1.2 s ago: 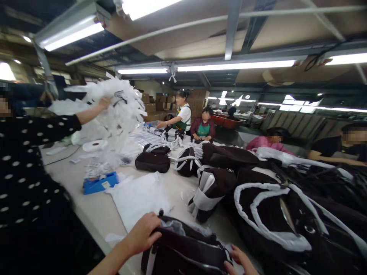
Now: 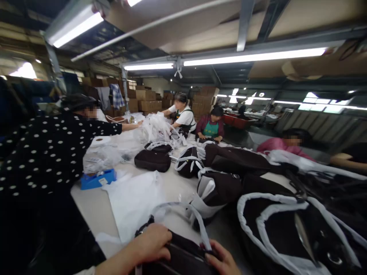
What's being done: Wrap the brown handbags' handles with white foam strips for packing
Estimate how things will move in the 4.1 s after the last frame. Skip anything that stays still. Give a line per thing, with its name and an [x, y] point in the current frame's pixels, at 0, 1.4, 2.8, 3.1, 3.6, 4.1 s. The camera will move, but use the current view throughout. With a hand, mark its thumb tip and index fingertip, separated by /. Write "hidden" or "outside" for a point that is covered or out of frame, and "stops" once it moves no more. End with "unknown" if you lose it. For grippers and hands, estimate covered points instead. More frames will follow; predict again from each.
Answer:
small dark brown zippered handbag: [177, 255] [182, 251] [184, 258] [181, 260] [179, 253] [175, 244]
left hand: [170, 259]/[168, 250] outside [135, 208]/[132, 212] [140, 220]/[142, 218] [143, 227]/[152, 219] [137, 257]/[146, 249]
right hand: [207, 257]/[201, 250] [232, 267]/[223, 261] unknown

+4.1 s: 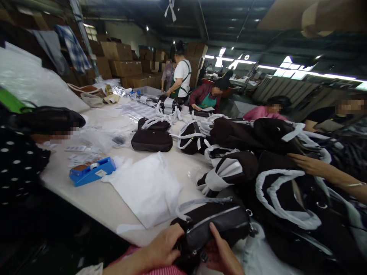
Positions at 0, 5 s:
small dark brown zippered handbag: [211, 228] [183, 197]
left hand: [179, 252]/[186, 242] [165, 225]/[162, 229]

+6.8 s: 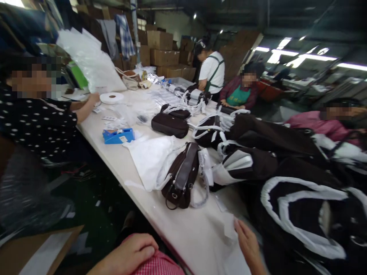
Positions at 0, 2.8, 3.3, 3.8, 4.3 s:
white foam strip: [229, 226] [186, 230] [171, 229] [172, 226] [173, 230]
right hand: [235, 222]/[231, 220] [187, 217]/[186, 213] [169, 203]/[168, 213] [175, 206]/[177, 206] [175, 207]/[171, 212]

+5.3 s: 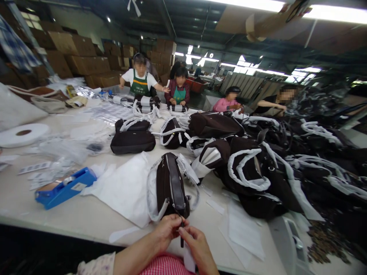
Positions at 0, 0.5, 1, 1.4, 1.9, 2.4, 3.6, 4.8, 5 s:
small dark brown zippered handbag: [171, 187] [173, 184] [174, 183] [174, 182] [175, 182] [175, 183] [175, 183] [171, 178] [172, 177]
white foam strip: [189, 256] hidden hidden hidden [212, 257] [210, 246] hidden hidden [192, 209]
left hand: [184, 220]/[183, 222] [183, 225]/[188, 225] [181, 223]/[186, 229] [184, 221]/[188, 227] [194, 226]/[194, 233] [194, 226]/[192, 232] [191, 226]/[191, 231] [188, 216]/[183, 216] [189, 212]/[188, 215]
right hand: [178, 227]/[178, 237] [187, 227]/[189, 235] [192, 233]/[192, 235] [198, 229]/[197, 236] [212, 243]/[216, 222] [209, 243]/[204, 246] [203, 233]/[201, 235] [193, 227]/[194, 222] [188, 217]/[190, 213]

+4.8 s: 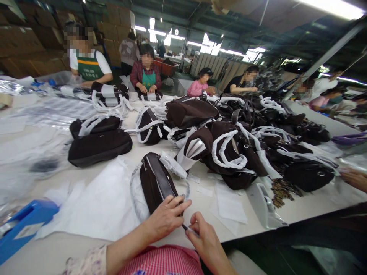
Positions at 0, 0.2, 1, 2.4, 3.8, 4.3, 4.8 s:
small dark brown zippered handbag: [158, 185] [158, 184] [158, 195] [165, 194] stops
white foam strip: hidden [187, 213] [177, 252] [173, 263] hidden [163, 246] [161, 245]
left hand: [184, 222]/[179, 224] [184, 218]/[183, 221] [183, 228]/[181, 232] [166, 251]/[168, 254] [164, 244]/[167, 243] [165, 244]/[168, 239] [169, 244]/[169, 240]
right hand: [191, 233]/[191, 228] [184, 224]/[185, 218] [175, 221]/[175, 213] [170, 236]/[165, 241] [169, 233]/[166, 237] [169, 233]/[164, 242] [165, 239]/[165, 239]

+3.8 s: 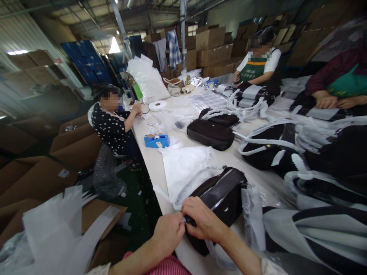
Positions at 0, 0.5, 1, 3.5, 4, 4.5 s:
small dark brown zippered handbag: [218, 203] [217, 204] [216, 203] hidden hidden [214, 213]

